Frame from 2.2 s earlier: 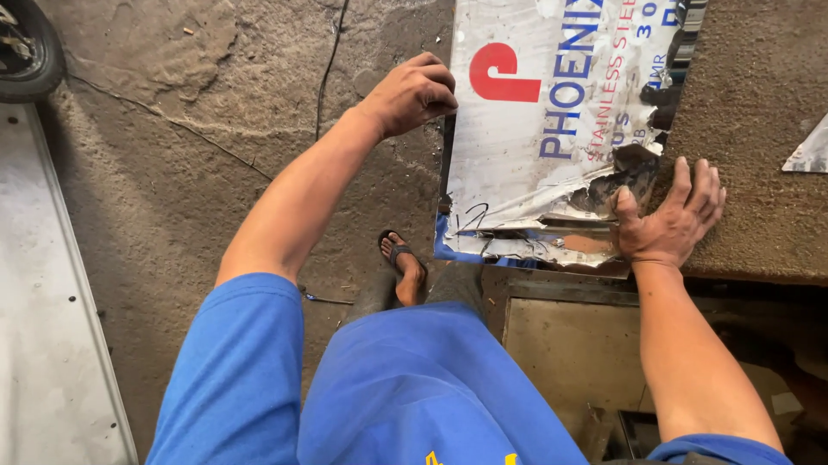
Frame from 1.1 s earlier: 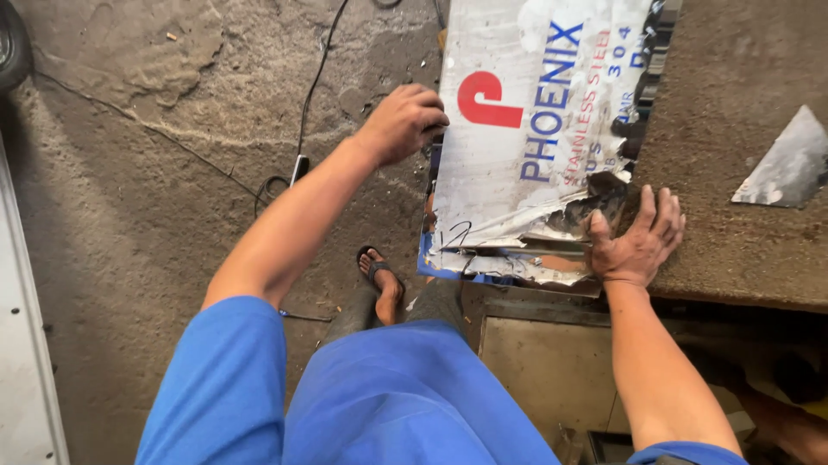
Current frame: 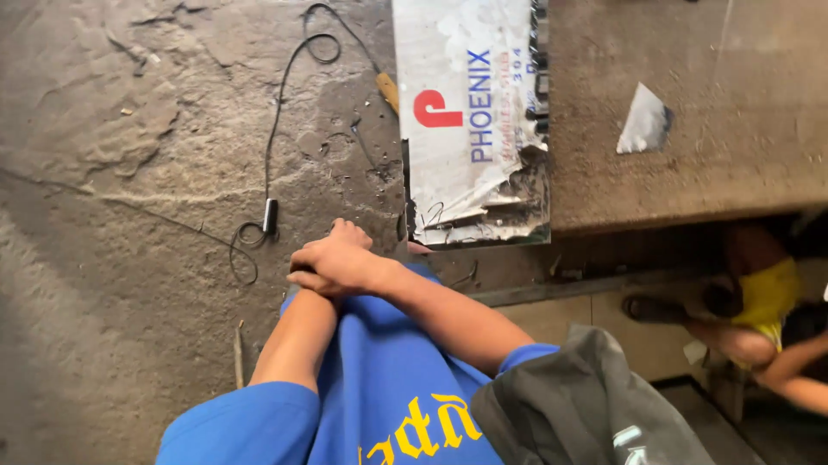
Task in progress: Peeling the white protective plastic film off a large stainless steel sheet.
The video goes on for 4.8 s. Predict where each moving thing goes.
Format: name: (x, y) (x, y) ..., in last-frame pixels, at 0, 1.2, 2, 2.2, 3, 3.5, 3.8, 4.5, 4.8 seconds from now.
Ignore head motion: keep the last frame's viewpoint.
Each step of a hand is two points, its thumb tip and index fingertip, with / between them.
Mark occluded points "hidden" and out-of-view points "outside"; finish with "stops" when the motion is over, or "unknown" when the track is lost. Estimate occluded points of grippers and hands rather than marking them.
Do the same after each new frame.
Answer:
white printed protective film: (476, 106) (476, 106) (476, 106) (443, 34) (451, 31) (456, 33) (461, 25) (471, 33) (477, 30)
left hand: (361, 247)/(361, 251) (301, 143)/(305, 144) (308, 27)/(310, 30) (286, 14)/(287, 17) (360, 54)/(363, 53) (396, 53)/(448, 53) (398, 51)/(450, 53) (403, 37)/(453, 53) (400, 44)/(454, 55)
right hand: (289, 282)/(301, 269) (304, 112)/(311, 102) (404, 132)/(400, 139) (405, 130)/(401, 138) (406, 135)/(404, 137) stops

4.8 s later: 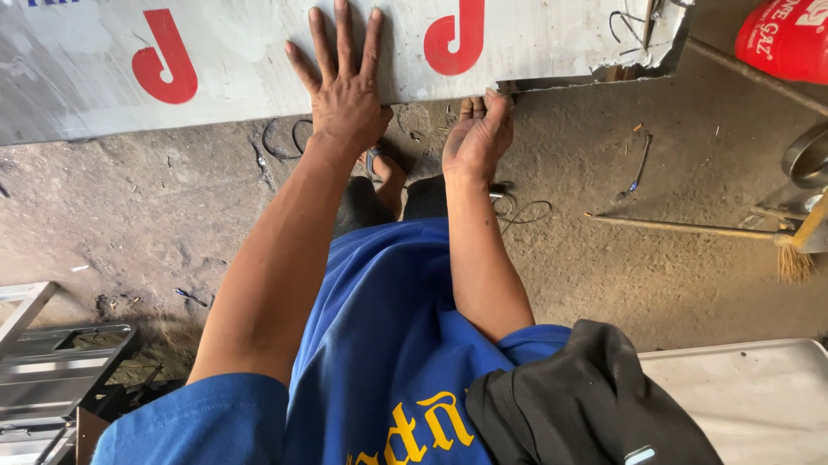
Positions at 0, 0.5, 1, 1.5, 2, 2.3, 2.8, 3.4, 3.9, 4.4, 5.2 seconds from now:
white printed protective film: (446, 39) (453, 42) (460, 48) (449, 57) (454, 63) (491, 46) (567, 13) (563, 20) (563, 15) (564, 19) (383, 0)
left hand: (371, 110)/(375, 13) (381, 110)/(376, 13) (400, 107)/(379, 13) (372, 103)/(381, 19) (397, 108)/(381, 27) (447, 137)/(438, 122) (504, 100)/(514, 94) (509, 110)/(512, 88) (510, 110)/(512, 88) (499, 104)/(484, 94) (509, 117)/(507, 120)
right hand: (493, 91)/(494, 90) (500, 91)/(500, 85) (508, 95)/(502, 92) (502, 94)/(504, 102) (525, 92)/(536, 77) (515, 81)/(530, 77) (520, 88)/(537, 86) (515, 87)/(536, 84) (513, 85)/(539, 80) (532, 87)/(534, 84) unknown

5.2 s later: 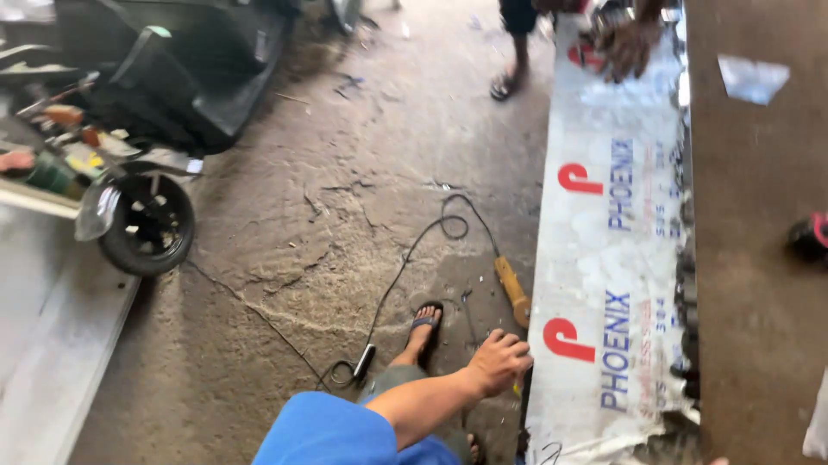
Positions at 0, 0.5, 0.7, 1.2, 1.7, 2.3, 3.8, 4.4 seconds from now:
white printed protective film: (611, 304) (617, 313) (618, 316) (615, 349) (612, 361) (617, 317) (616, 358) (617, 351)
left hand: (522, 365)/(520, 364) (538, 373)/(523, 374) (533, 349)/(525, 359) (518, 349)/(515, 347) (530, 359)/(526, 352) (535, 361)/(529, 358) (530, 361)/(527, 361) (541, 363)/(526, 368)

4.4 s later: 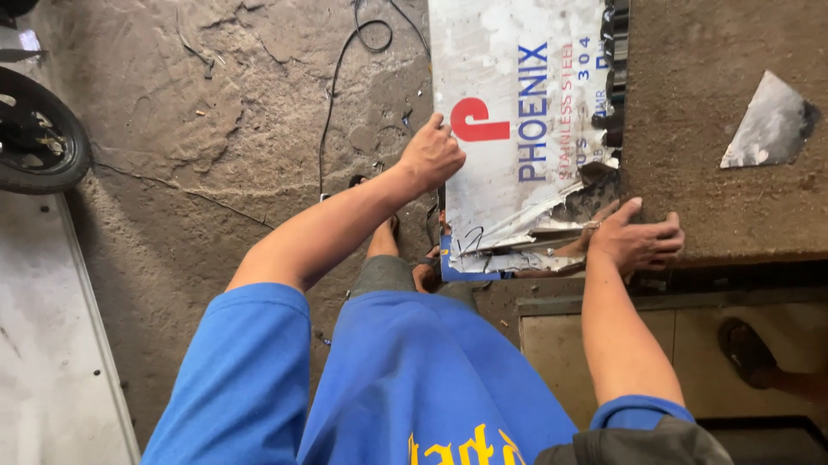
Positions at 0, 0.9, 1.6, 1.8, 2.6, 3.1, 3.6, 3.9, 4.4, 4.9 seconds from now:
white printed protective film: (528, 116) (529, 135) (528, 142) (526, 146) (525, 149) (526, 156) (527, 153) (531, 115) (526, 70) (533, 57)
left hand: (451, 155)/(435, 165) (445, 163)/(442, 150) (422, 150)/(431, 150) (435, 149)/(430, 150) (424, 152)/(430, 159) (430, 147)/(428, 152) (439, 155)/(431, 151) (439, 154)/(434, 165) (432, 153)/(434, 157) (443, 156)/(440, 147)

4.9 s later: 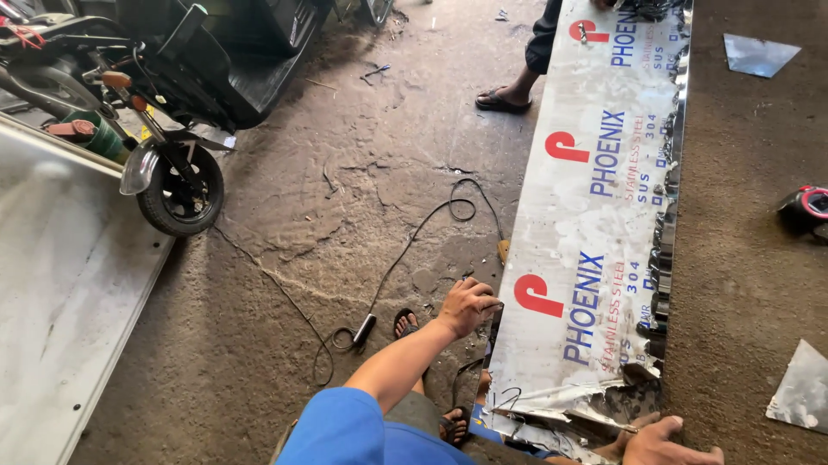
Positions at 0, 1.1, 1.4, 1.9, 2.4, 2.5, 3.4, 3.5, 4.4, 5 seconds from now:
white printed protective film: (589, 258) (582, 300) (582, 298) (586, 268) (588, 263) (586, 263) (582, 286) (580, 289) (576, 302) (586, 275)
left hand: (500, 307)/(499, 300) (500, 291)/(497, 289) (506, 289)/(505, 276) (500, 297)/(499, 300) (501, 290)/(499, 291) (505, 293)/(498, 291) (501, 306)/(487, 290) (501, 305)/(484, 294) (499, 282)/(489, 279) (501, 294)/(497, 293)

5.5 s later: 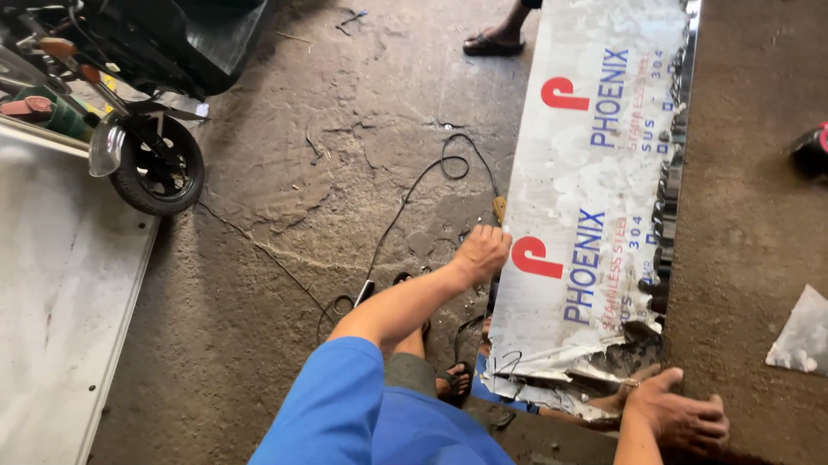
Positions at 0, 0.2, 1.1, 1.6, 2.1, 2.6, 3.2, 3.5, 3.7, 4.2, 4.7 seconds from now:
white printed protective film: (586, 230) (585, 236) (579, 260) (588, 233) (580, 254) (577, 263) (586, 234) (584, 234) (584, 231) (575, 262) (577, 264)
left hand: (494, 245)/(495, 250) (505, 242)/(502, 242) (508, 222)/(499, 210) (501, 237)/(502, 236) (493, 235)/(498, 236) (503, 242)/(491, 241) (492, 239)/(496, 244) (490, 237)/(501, 239) (497, 235)/(505, 237) (487, 225)/(489, 219) (493, 250)/(491, 251)

